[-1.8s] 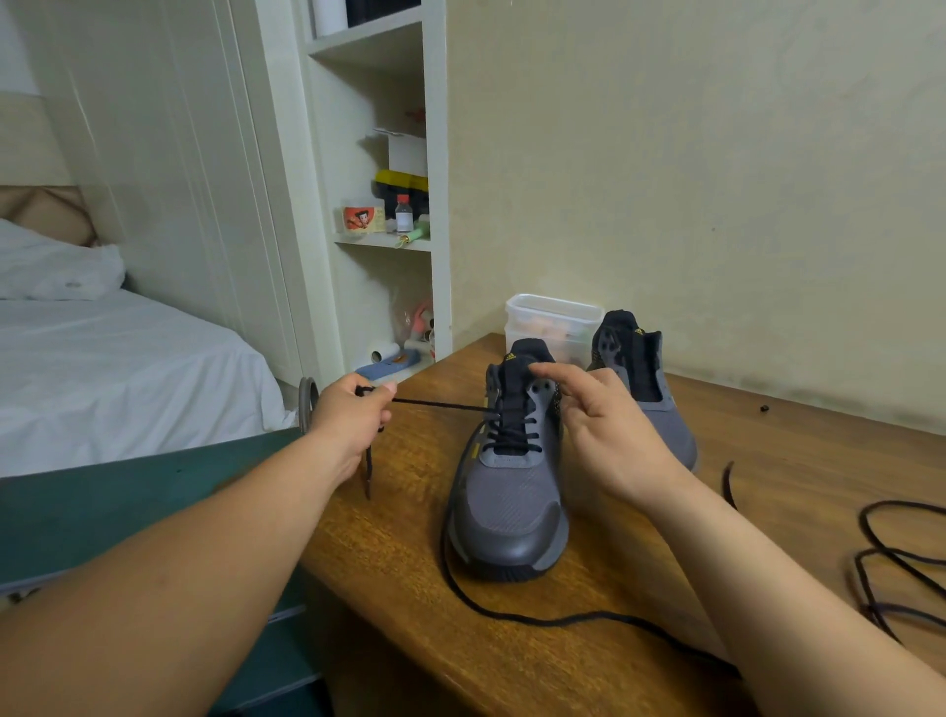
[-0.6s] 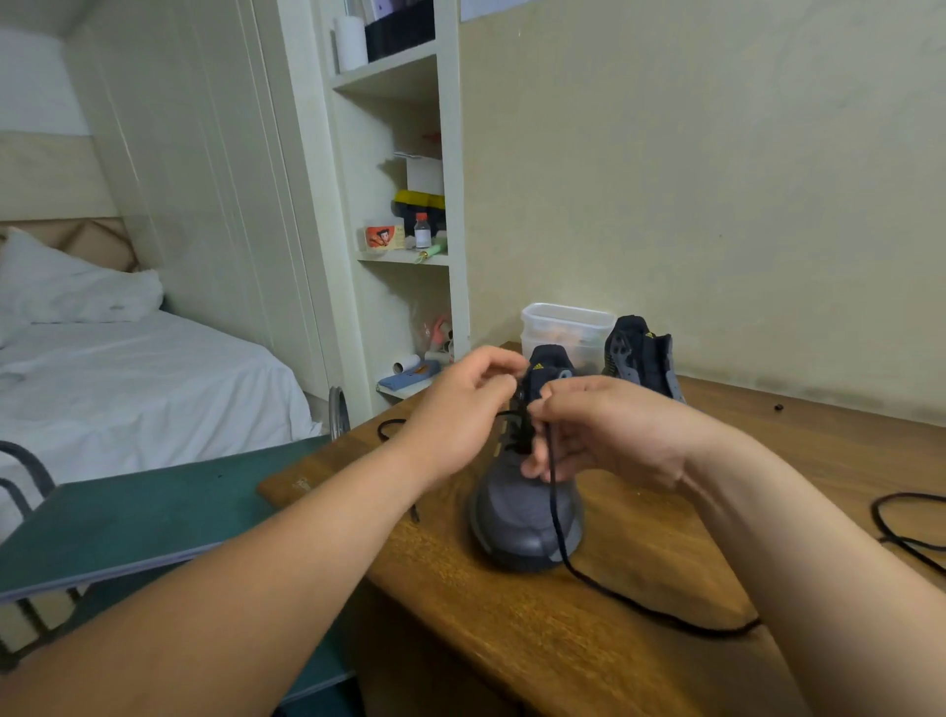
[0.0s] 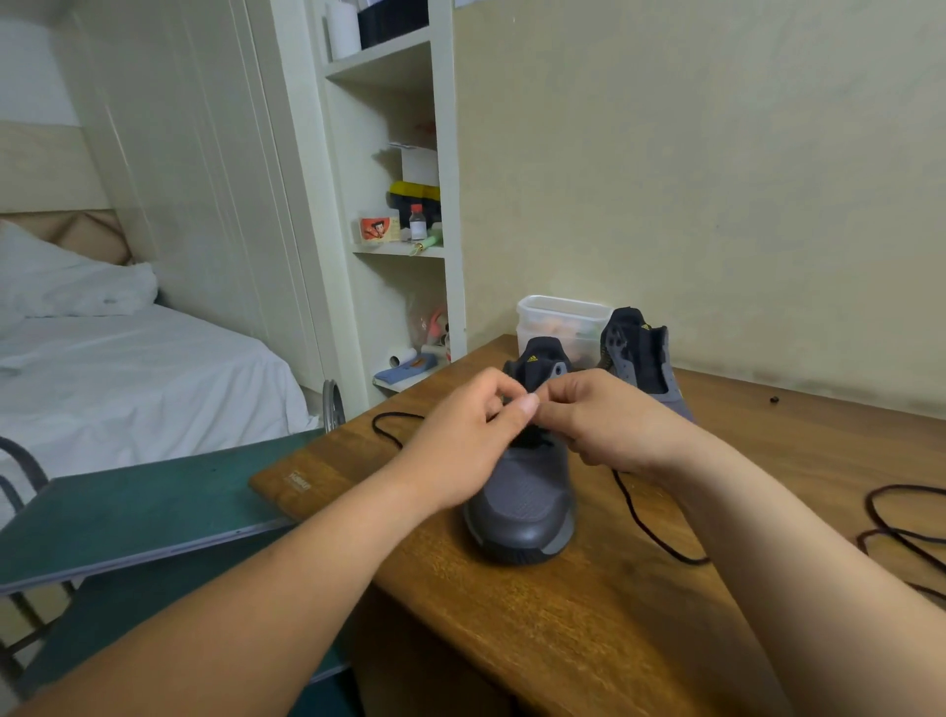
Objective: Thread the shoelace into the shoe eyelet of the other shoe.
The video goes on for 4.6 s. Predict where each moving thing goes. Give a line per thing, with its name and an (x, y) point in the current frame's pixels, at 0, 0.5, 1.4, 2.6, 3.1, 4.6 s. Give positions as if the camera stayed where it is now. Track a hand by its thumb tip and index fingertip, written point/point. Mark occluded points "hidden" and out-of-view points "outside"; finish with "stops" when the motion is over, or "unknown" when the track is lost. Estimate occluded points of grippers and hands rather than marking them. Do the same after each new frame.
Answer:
left hand: (530, 396)/(532, 402) (504, 399)/(504, 373) (486, 401)/(496, 414) (489, 411)/(501, 409) (497, 407)/(510, 410) (513, 405)/(519, 405)
right hand: (524, 407)/(531, 435) (541, 399)/(538, 413) (557, 331)/(555, 350) (535, 340)/(528, 358) stops

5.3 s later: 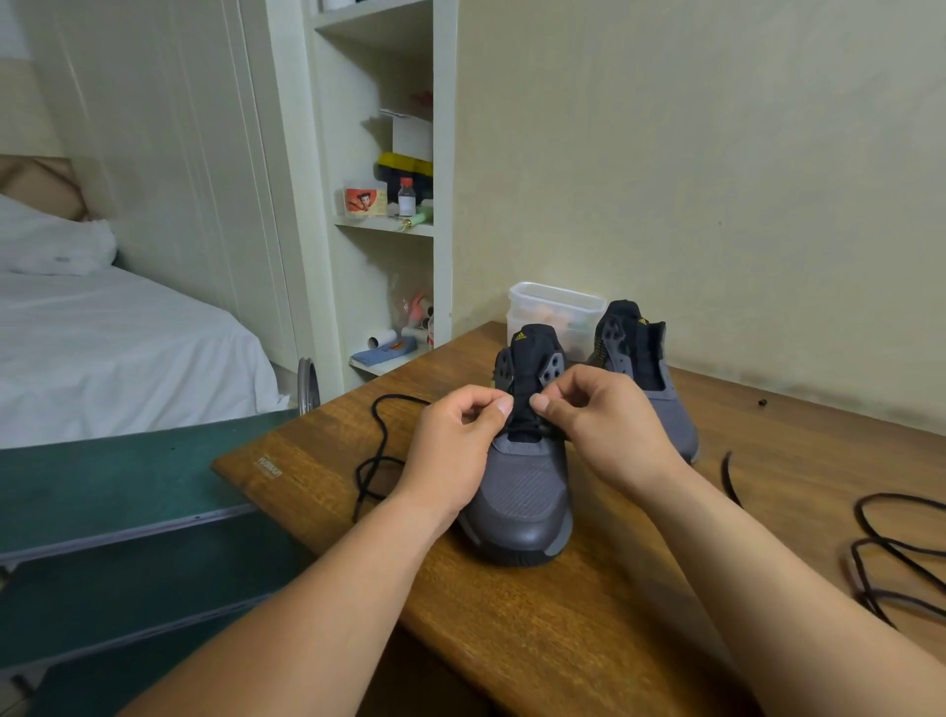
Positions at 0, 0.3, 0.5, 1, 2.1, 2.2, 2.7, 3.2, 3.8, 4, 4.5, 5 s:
black shoelace: (522, 415) (529, 405) (532, 409) (532, 409) (525, 403) (524, 404) (527, 404) (526, 406) (524, 407) (530, 410) (527, 397) (528, 399)
left hand: (510, 399)/(515, 397) (529, 423)/(501, 399) (533, 421)/(499, 391) (518, 410)/(491, 379) (455, 392)/(460, 406) (461, 396)/(463, 394) (507, 420)/(497, 400) (476, 408)/(476, 401) (495, 402)/(490, 421) (526, 377)/(514, 404) (509, 365)/(496, 392) (504, 379)/(497, 401)
right hand: (537, 393)/(545, 408) (616, 341)/(604, 347) (633, 322)/(642, 357) (625, 349)/(639, 374) (580, 383)/(592, 409) (576, 396)/(582, 405) (602, 392)/(585, 392) (651, 352)/(648, 335) (603, 389)/(602, 357) (573, 388)/(574, 336) (599, 372)/(604, 347) (561, 392)/(542, 354)

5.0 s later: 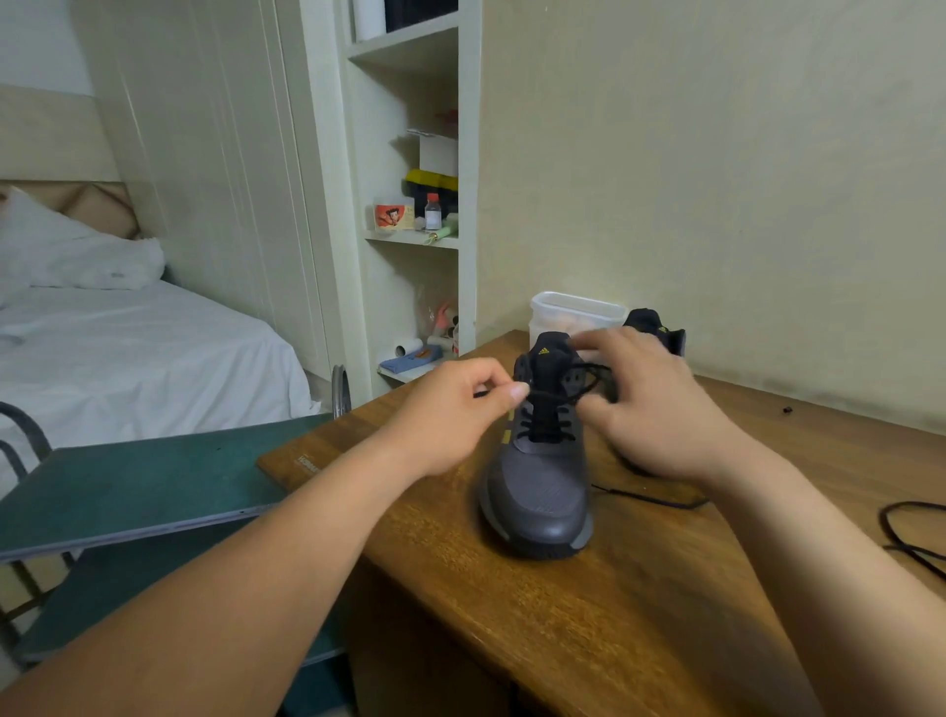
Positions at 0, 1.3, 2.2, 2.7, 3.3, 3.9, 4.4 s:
black shoelace: (547, 402) (553, 419) (530, 424) (532, 420) (520, 401) (533, 409) (533, 406)
left hand: (524, 384)/(518, 404) (517, 353)/(503, 349) (499, 372)/(502, 404) (462, 378)/(482, 387) (423, 368)/(421, 390) (438, 410)/(432, 408) (511, 398)/(501, 357)
right hand: (578, 396)/(560, 360) (574, 348)/(566, 360) (536, 395)/(524, 401) (544, 382)/(534, 365) (557, 350)/(544, 336) (567, 381)/(576, 413) (563, 389)/(572, 392)

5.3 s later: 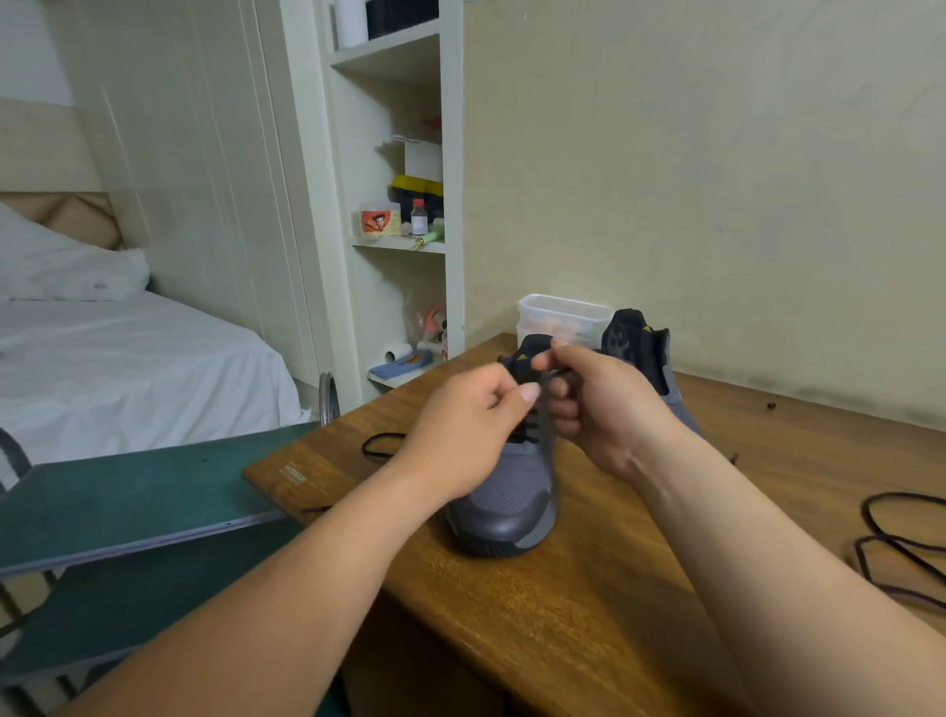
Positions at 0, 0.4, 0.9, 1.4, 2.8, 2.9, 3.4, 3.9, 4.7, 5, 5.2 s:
gray sneaker: (513, 461) (518, 494) (509, 479) (520, 459) (516, 459) (515, 456) (515, 456) (522, 457) (541, 447) stops
black shoelace: (529, 405) (533, 378) (534, 368) (522, 414) (530, 408) (526, 408) (523, 407) (525, 411) (561, 396) (542, 401) (527, 403)
left hand: (529, 383)/(513, 410) (540, 387)/(539, 346) (525, 364)/(535, 373) (512, 388)/(522, 390) (516, 388)/(521, 372) (491, 396)/(495, 375) (460, 405)/(480, 383) (506, 433)/(494, 394) (586, 420)/(562, 432) (513, 388)/(530, 416) (464, 371)/(487, 394)
right hand: (555, 342)/(535, 366) (534, 341)/(501, 367) (539, 331)/(509, 372) (546, 372)/(553, 376) (585, 355)/(568, 371) (628, 338)/(620, 341) (604, 351)/(600, 364) (590, 375)/(601, 392) (560, 377)/(559, 396) (580, 369)/(589, 399) (607, 421)/(630, 445)

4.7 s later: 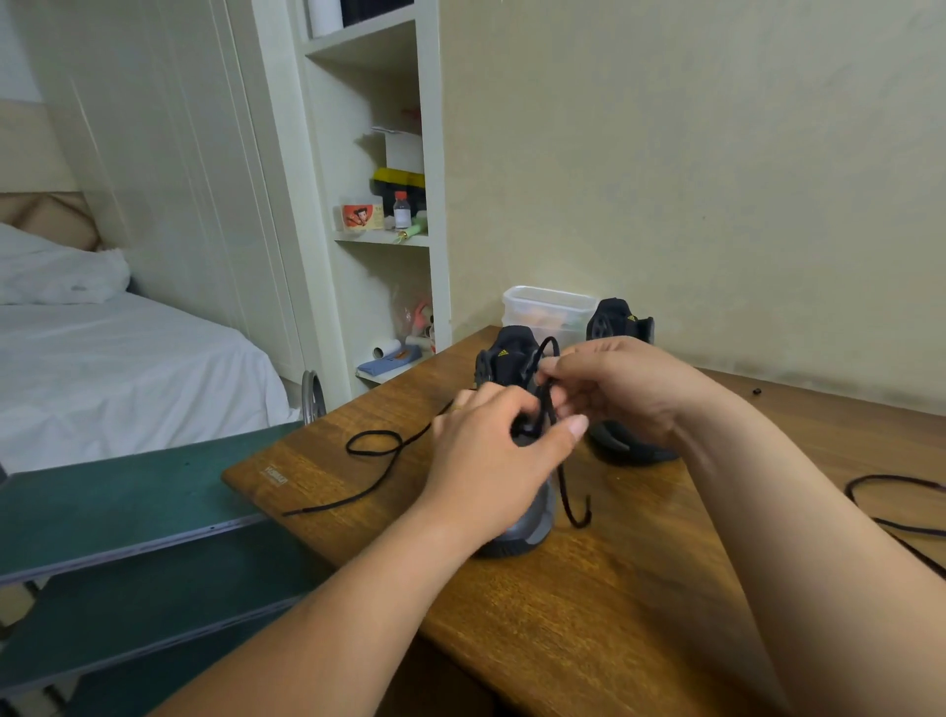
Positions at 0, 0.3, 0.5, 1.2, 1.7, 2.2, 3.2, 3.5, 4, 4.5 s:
gray sneaker: (520, 429) (520, 429) (520, 429) (520, 429) (520, 429) (520, 429) (502, 438) (491, 443) (485, 432) (486, 434)
black shoelace: (542, 389) (523, 395) (509, 396) (505, 389) (504, 397) (505, 410) (506, 401) (502, 409) stops
left hand: (568, 413)/(544, 426) (493, 382)/(512, 410) (444, 366)/(468, 388) (455, 348)/(460, 386) (483, 361)/(473, 404) (501, 360)/(508, 409) (520, 334)/(514, 341) (506, 334)/(508, 352) (517, 334)/(518, 346) (493, 336)/(500, 341)
right hand: (541, 369)/(541, 389) (562, 361)/(571, 391) (591, 412)/(614, 436) (557, 378)/(567, 403) (527, 383)/(511, 392) (501, 393)/(507, 407) (547, 347)/(538, 359) (541, 354)/(530, 366) (544, 351)/(533, 363) (541, 347)/(533, 353)

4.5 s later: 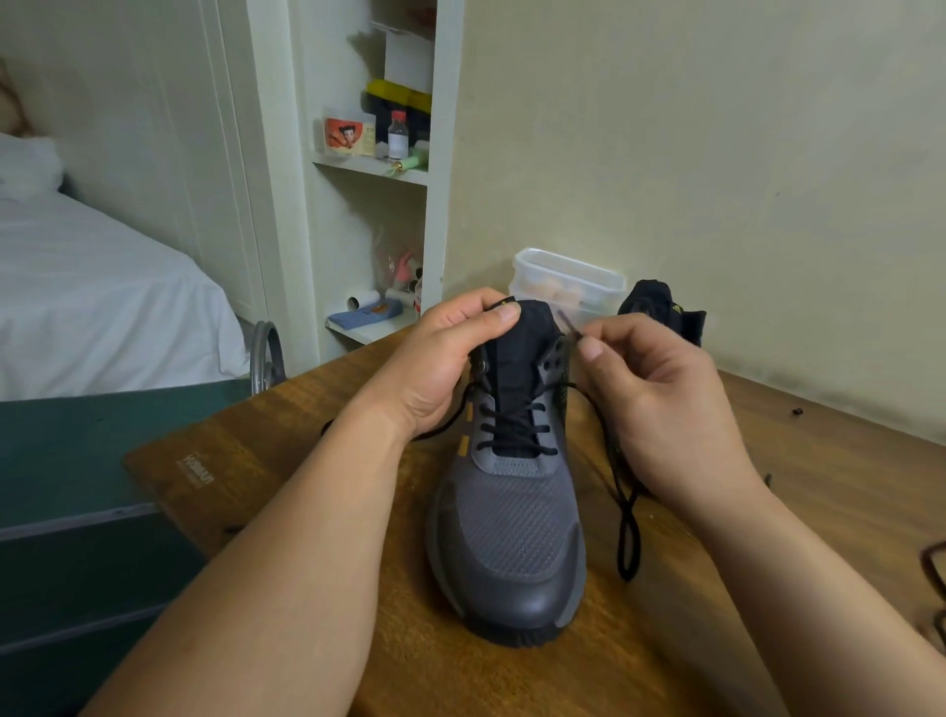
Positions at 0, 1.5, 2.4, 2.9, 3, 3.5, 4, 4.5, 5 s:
left hand: (517, 315)/(527, 324) (526, 320)/(545, 329) (504, 386)/(522, 364) (518, 370)/(518, 381) (521, 366)/(518, 383) (414, 267)/(420, 290) (417, 280)/(418, 299) (461, 280)/(457, 306) (486, 283)/(481, 308)
right hand: (589, 342)/(576, 349) (543, 374)/(544, 386) (536, 383)/(523, 394) (540, 380)/(526, 394) (535, 379)/(526, 394) (598, 383)/(598, 374) (592, 373)/(587, 361) (601, 346)/(565, 323) (564, 348)/(561, 342)

